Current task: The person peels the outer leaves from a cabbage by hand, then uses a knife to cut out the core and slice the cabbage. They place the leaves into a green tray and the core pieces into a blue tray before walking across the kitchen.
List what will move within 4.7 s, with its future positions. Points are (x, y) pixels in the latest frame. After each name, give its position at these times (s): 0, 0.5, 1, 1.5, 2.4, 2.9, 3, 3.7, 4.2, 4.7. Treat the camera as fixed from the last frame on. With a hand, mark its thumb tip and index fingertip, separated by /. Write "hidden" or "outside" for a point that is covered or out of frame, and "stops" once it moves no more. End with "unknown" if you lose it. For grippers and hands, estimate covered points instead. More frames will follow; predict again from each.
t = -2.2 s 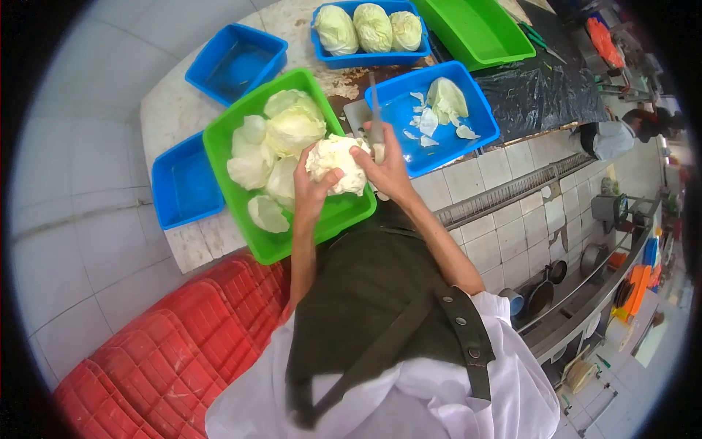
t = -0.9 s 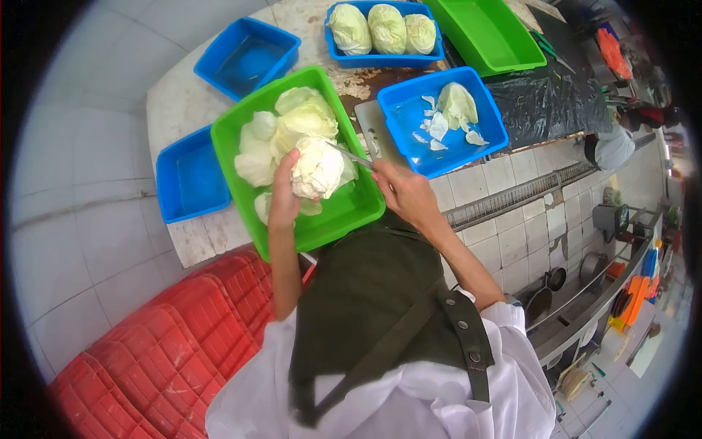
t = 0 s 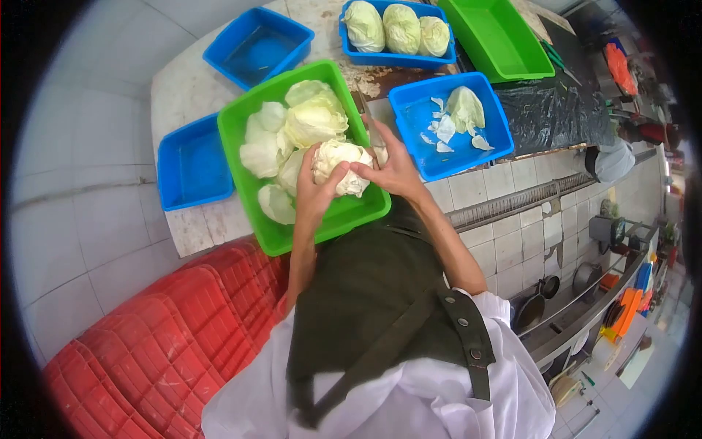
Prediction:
pale peeled cabbage head: (341, 167) (329, 167) (259, 182) (199, 231) (343, 172) (387, 154) (376, 138) (322, 150) (421, 177) (388, 161)
white-handled knife: (376, 140) (385, 134) (362, 134) (333, 119) (400, 124) (446, 134) (461, 136) (446, 132) (452, 146) (496, 178)
pale cabbage leaf: hidden (358, 155) (321, 170) (305, 167) stops
left hand: (345, 163)/(326, 146) (332, 178)/(312, 132) (284, 182)/(248, 162) (176, 250)/(179, 218) (343, 160)/(331, 143) (383, 137)/(374, 136) (359, 123)/(360, 123) (311, 141)/(332, 128) (419, 172)/(417, 137) (350, 153)/(402, 94)
right hand: (354, 161)/(368, 113) (351, 163)/(361, 119) (332, 173)/(344, 116) (306, 152)/(337, 95) (363, 158)/(391, 97) (410, 147)/(428, 113) (431, 147)/(442, 116) (395, 161)/(430, 103) (430, 161)/(470, 122) (474, 170)/(494, 151)

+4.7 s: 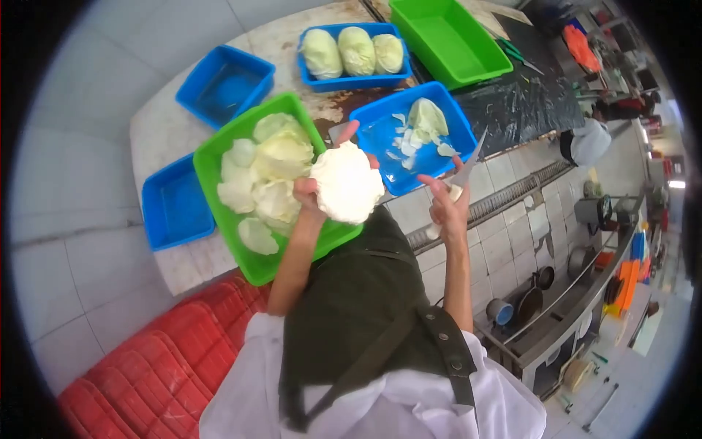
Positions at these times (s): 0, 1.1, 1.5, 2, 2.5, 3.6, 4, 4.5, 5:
pale peeled cabbage head: (347, 182) (363, 180) (349, 177) (346, 177) (341, 170) (332, 172) (332, 173) (360, 182) (355, 174)
white-handled knife: (460, 181) (409, 165) (378, 188) (376, 185) (381, 181) (376, 178) (390, 165) (396, 153) (400, 158)
left hand: (309, 180)/(354, 118) (365, 178)/(357, 152) (342, 164)/(335, 153) (341, 160)/(328, 150) (335, 151)/(328, 148) (320, 153)/(317, 148) (314, 158)/(320, 150) (358, 169)/(341, 156) (358, 180)/(340, 145)
right hand: (435, 178)/(455, 156) (381, 173)/(408, 141) (385, 198)/(388, 189) (380, 194)/(384, 186) (386, 203)/(389, 189) (378, 196)/(383, 188) (368, 184)/(386, 164) (376, 174)/(384, 128) (374, 180)/(385, 136)

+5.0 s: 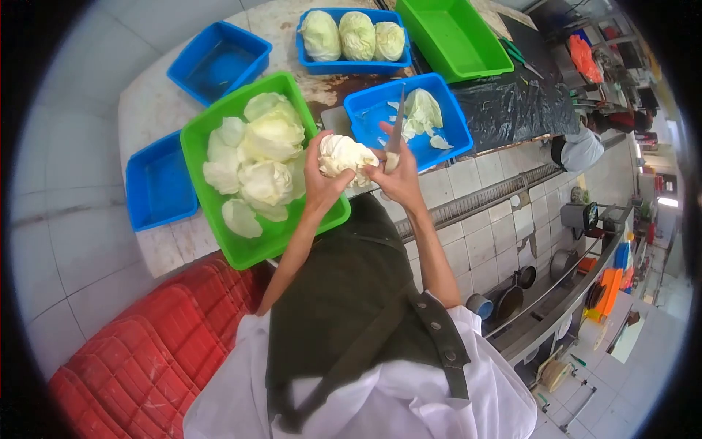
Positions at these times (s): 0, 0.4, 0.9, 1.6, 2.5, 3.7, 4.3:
pale peeled cabbage head: (346, 159) (336, 155) (325, 165) (296, 173) (282, 203) (267, 188) (295, 170)
white-handled knife: (394, 146) (370, 142) (359, 145) (340, 148) (335, 125) (290, 150) (319, 134)
left hand: (349, 165)/(332, 128) (342, 166)/(325, 126) (326, 171)/(317, 132) (304, 188)/(288, 145) (291, 230)/(290, 222) (273, 203)/(264, 192) (314, 194)/(266, 140)
right hand: (365, 166)/(380, 122) (353, 166)/(366, 115) (351, 177)/(345, 127) (317, 166)/(327, 127) (303, 157)/(312, 126) (297, 164)/(286, 131) (331, 158)/(308, 120)

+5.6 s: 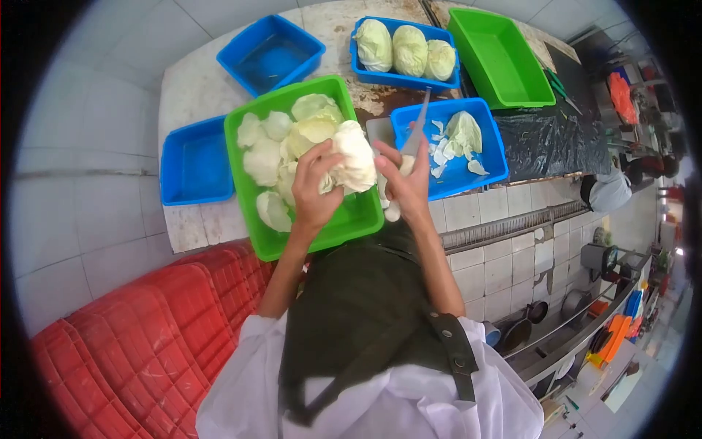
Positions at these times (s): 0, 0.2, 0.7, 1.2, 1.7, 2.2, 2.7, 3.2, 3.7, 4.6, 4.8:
pale peeled cabbage head: (349, 158) (366, 155) (388, 157) (469, 179) (522, 203) (471, 149) (419, 141) (452, 136) (459, 151) (455, 147) (452, 152)
white-handled knife: (410, 148) (409, 151) (427, 164) (493, 204) (536, 235) (511, 178) (495, 183) (485, 163) (479, 172) stops
left hand: (341, 173)/(337, 147) (346, 175)/(365, 151) (377, 153)/(375, 139) (455, 153)/(455, 153) (460, 145)/(470, 118) (456, 133)/(479, 121) (397, 113)/(425, 98) (454, 128)/(440, 115) (472, 142)/(443, 126) (464, 132)/(446, 120) (460, 134)/(444, 125)
right hand: (373, 161)/(408, 127) (364, 168)/(407, 124) (379, 172)/(430, 132) (465, 187)/(506, 180) (524, 211)/(551, 224) (485, 178)/(516, 154) (497, 173)/(491, 177) (490, 170)/(491, 169) (482, 179)/(488, 177) (479, 186)/(484, 180) (483, 189)/(488, 183)

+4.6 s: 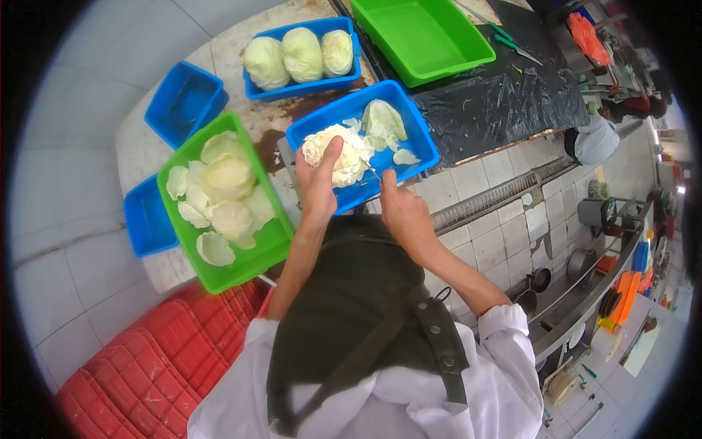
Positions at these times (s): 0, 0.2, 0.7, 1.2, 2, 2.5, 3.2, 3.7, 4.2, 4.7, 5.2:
pale peeled cabbage head: (336, 156) (338, 161) (334, 154) (335, 153) (326, 152) (324, 145) (331, 143) (358, 172) (371, 164) (365, 165) (358, 157)
white-handled knife: (376, 176) (375, 177) (374, 176) (386, 165) (363, 162) (370, 159) (418, 154) (389, 155) (408, 150) (404, 140) (396, 135)
left hand: (337, 138)/(324, 127) (337, 140)/(328, 131) (331, 133)/(326, 126) (326, 133)/(331, 129) (323, 134)/(309, 132) (342, 132)/(302, 128) (333, 128)/(309, 119) (367, 170)/(354, 141) (384, 163)/(359, 134) (369, 165)/(353, 135) (365, 162)/(346, 127)
right hand: (384, 187)/(391, 179) (389, 191)/(395, 182) (386, 191)/(390, 180) (392, 173)/(398, 166) (379, 180)/(381, 165) (384, 183)/(385, 166) (401, 172)/(419, 145) (380, 174)/(394, 130) (391, 170)/(411, 129) (394, 172)/(397, 130) (384, 166)/(398, 112)

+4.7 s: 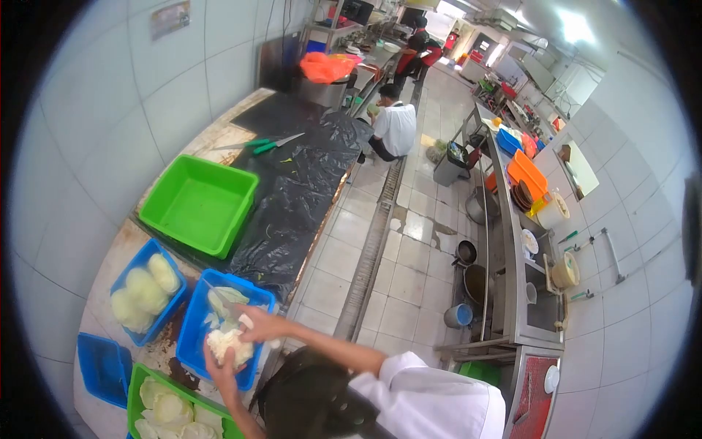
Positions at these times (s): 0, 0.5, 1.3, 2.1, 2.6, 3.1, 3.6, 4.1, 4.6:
pale peeled cabbage head: (229, 347) (221, 346) (200, 354) (194, 428) outside (226, 436) (207, 336) (209, 398) (173, 381)
white-handled knife: (235, 312) (228, 313) (203, 315) (231, 289) (186, 392) (238, 315) (251, 301) (213, 225) (204, 224)
pale cabbage leaf: hidden hidden hidden (222, 310) (184, 395) (201, 417) (220, 437) stops
left hand: (230, 346)/(209, 332) (227, 345)/(200, 332) (202, 362)/(172, 340) (181, 425)/(177, 398) outside outside/(209, 431) (219, 337)/(189, 324) (198, 401)/(191, 399) (181, 374)/(157, 390)
right hand: (245, 338)/(227, 307) (238, 338)/(217, 296) (224, 343)/(192, 312) (231, 304)/(222, 270) (167, 411)/(150, 380) (234, 336)/(231, 289) (260, 307)/(250, 261) (215, 237)/(208, 202) (237, 280)/(227, 250)

